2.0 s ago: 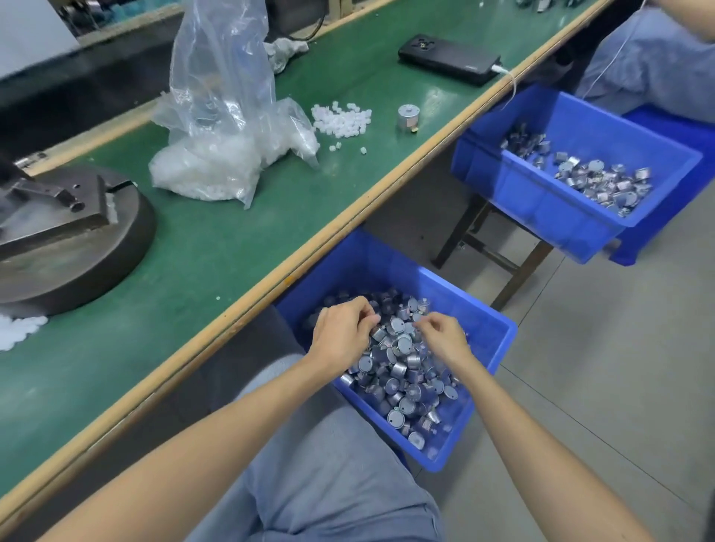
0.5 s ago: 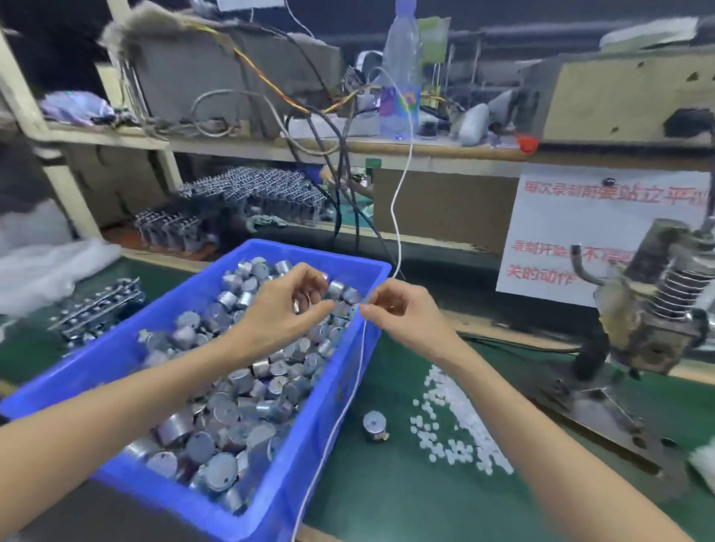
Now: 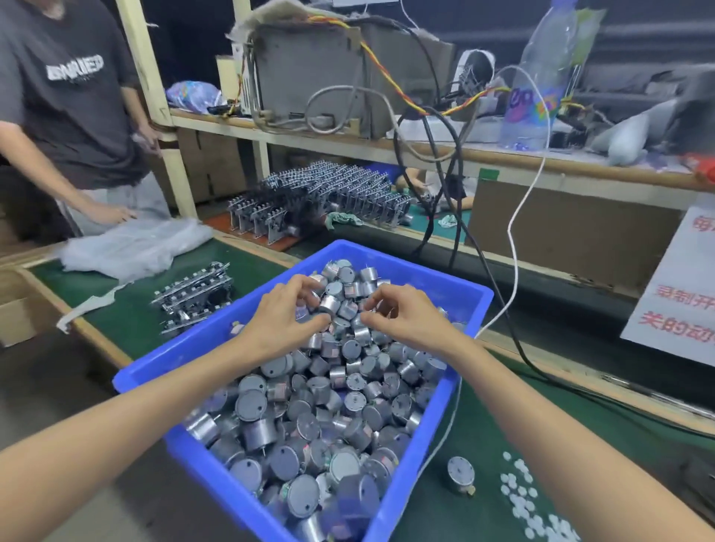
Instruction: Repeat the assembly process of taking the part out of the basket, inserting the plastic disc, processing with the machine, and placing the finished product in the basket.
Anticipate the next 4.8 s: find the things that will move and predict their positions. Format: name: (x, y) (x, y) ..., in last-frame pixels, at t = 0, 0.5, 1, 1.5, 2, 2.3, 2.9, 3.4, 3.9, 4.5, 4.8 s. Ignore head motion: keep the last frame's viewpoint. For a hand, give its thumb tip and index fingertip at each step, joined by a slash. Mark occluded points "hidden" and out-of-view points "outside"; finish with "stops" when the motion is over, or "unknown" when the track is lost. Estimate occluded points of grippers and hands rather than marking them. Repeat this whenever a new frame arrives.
small silver cylindrical motor: hidden hidden (337, 320) (590, 396) outside outside outside outside outside outside outside
left hand: (331, 314)/(328, 288) (306, 319)/(308, 291) (305, 322)/(305, 294) (441, 362)/(442, 320) (598, 508)/(607, 491) outside outside outside outside outside outside
right hand: (360, 314)/(367, 312) (313, 345)/(318, 324) (333, 332)/(350, 319) (569, 414)/(571, 384) outside outside outside outside outside outside outside

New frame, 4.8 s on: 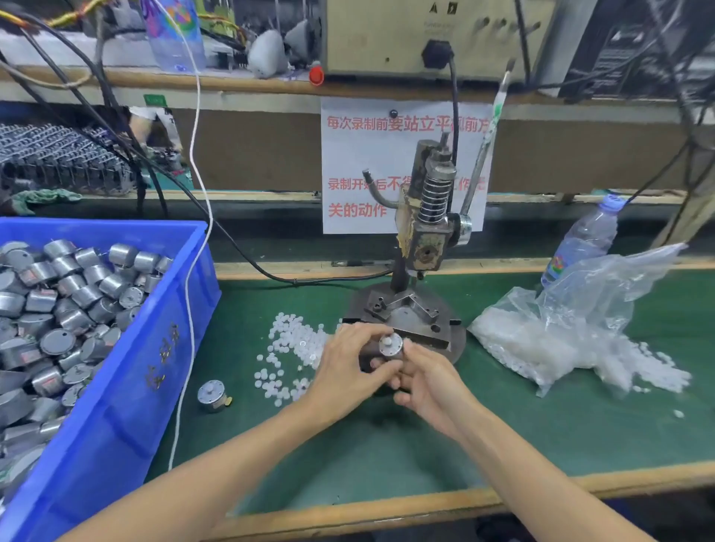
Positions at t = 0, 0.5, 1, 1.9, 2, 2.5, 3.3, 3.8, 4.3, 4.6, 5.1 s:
small silver cylindrical motor: (389, 345) (412, 301) (413, 298) (413, 299) (413, 301) (497, 365) outside outside outside outside hidden
metal press lever with green tape: (488, 136) (488, 136) (498, 139) (506, 140) (482, 151) stops
left hand: (397, 359)/(393, 331) (415, 308)/(409, 288) (417, 310)/(410, 291) (417, 310)/(409, 291) (417, 311)/(410, 291) (498, 378)/(492, 352) outside outside outside (649, 522)/(650, 492) (368, 305)/(365, 286)
right hand: (397, 339)/(380, 347) (462, 292)/(453, 288) (507, 93)/(492, 103) (506, 149)/(510, 124) (483, 200)/(494, 172) (488, 356)/(477, 351) outside outside outside (696, 493)/(677, 482) (442, 310)/(430, 309)

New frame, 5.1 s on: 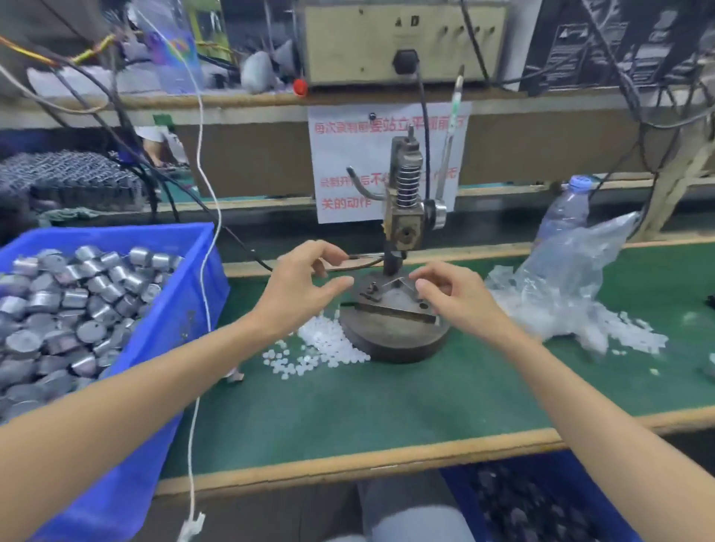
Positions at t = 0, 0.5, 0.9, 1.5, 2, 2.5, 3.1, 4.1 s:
small silver cylindrical motor: hidden hidden hidden hidden (139, 265) (314, 293) (343, 351) (334, 365)
left hand: (350, 279)/(347, 262) (88, 269)/(73, 253) (55, 326)/(47, 304) (92, 338)/(85, 316) (145, 280)/(128, 259) (320, 306)/(311, 288) (301, 353)/(308, 348) (317, 371)/(322, 363)
right hand: (418, 282)/(408, 283) (167, 259)/(162, 261) (99, 311)/(106, 308) (105, 345)/(95, 330) (130, 254)/(135, 263) (308, 293)/(308, 291) (340, 355)/(338, 340) (333, 369)/(331, 358)

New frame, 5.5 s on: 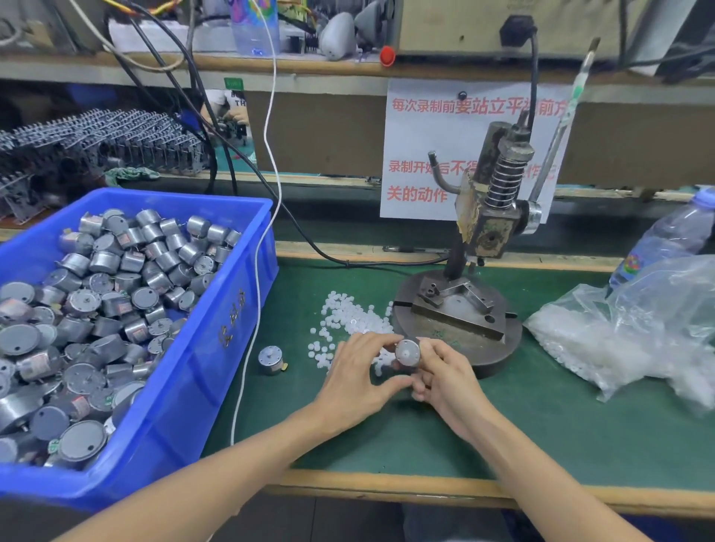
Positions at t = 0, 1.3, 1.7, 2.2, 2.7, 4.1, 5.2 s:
small silver cylindrical motor: (408, 353) (463, 293) (462, 293) (462, 292) (520, 345) hidden hidden
metal press lever with green tape: (564, 121) (589, 126) (633, 181) (607, 129) (566, 125) stops
left hand: (412, 375)/(406, 339) (474, 296)/(460, 277) (472, 296)/(457, 277) (472, 297)/(457, 277) (529, 357)/(520, 336) outside (547, 380)/(555, 375)
right hand: (417, 342)/(404, 348) (585, 114)/(580, 102) (606, 177)/(605, 181) (589, 144)/(589, 127) (534, 340)/(523, 339) outside (637, 384)/(652, 414)

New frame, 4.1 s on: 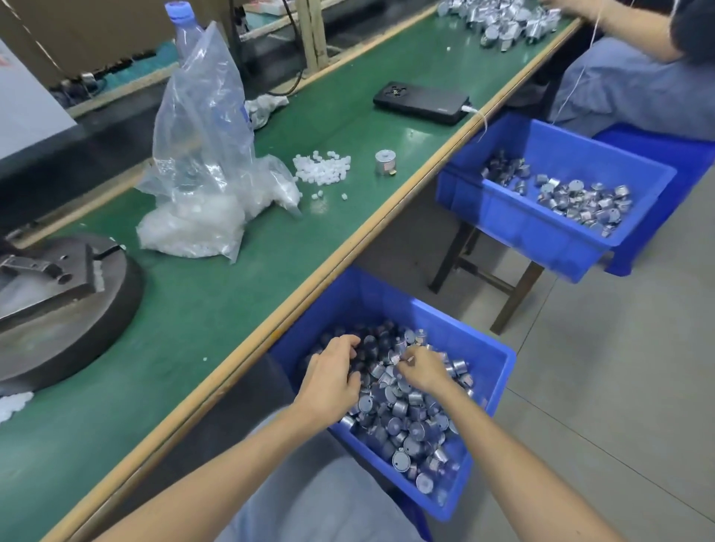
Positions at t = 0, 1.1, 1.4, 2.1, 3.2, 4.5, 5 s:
left hand: (356, 365)/(358, 333) (76, 317)/(40, 316) outside outside outside outside outside
right hand: (402, 365)/(404, 365) (182, 243)/(194, 262) outside outside outside outside outside

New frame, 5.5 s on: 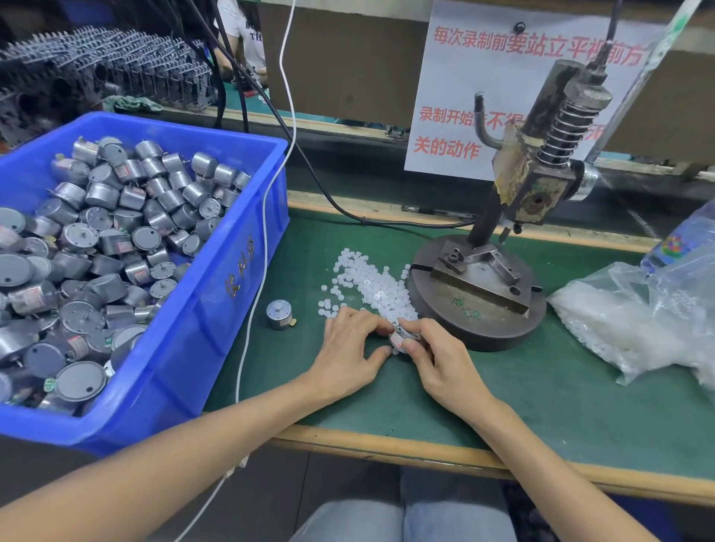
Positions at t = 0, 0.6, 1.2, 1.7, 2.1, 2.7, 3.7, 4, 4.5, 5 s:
small silver cylindrical motor: (401, 338) (398, 340) (394, 338) (475, 306) (489, 264) (489, 261) (488, 263) (485, 264) (568, 335) outside
metal press lever with green tape: (641, 78) (641, 78) (641, 78) (641, 78) (641, 78) (641, 78) outside (641, 84) stops
left hand: (390, 342)/(394, 327) (378, 338)/(393, 323) (378, 346)/(397, 322) (470, 320)/(476, 287) (497, 273)/(479, 253) (501, 267)/(485, 247) (497, 266)/(484, 244) (495, 273)/(483, 250) (577, 354)/(572, 324) outside
right hand: (403, 337)/(401, 330) (401, 341)/(398, 330) (394, 347)/(390, 334) (481, 281)/(469, 305) (523, 297)/(513, 288) (654, 109)/(664, 84) outside (607, 168)/(626, 134) (596, 358)/(593, 350) outside/(706, 534)

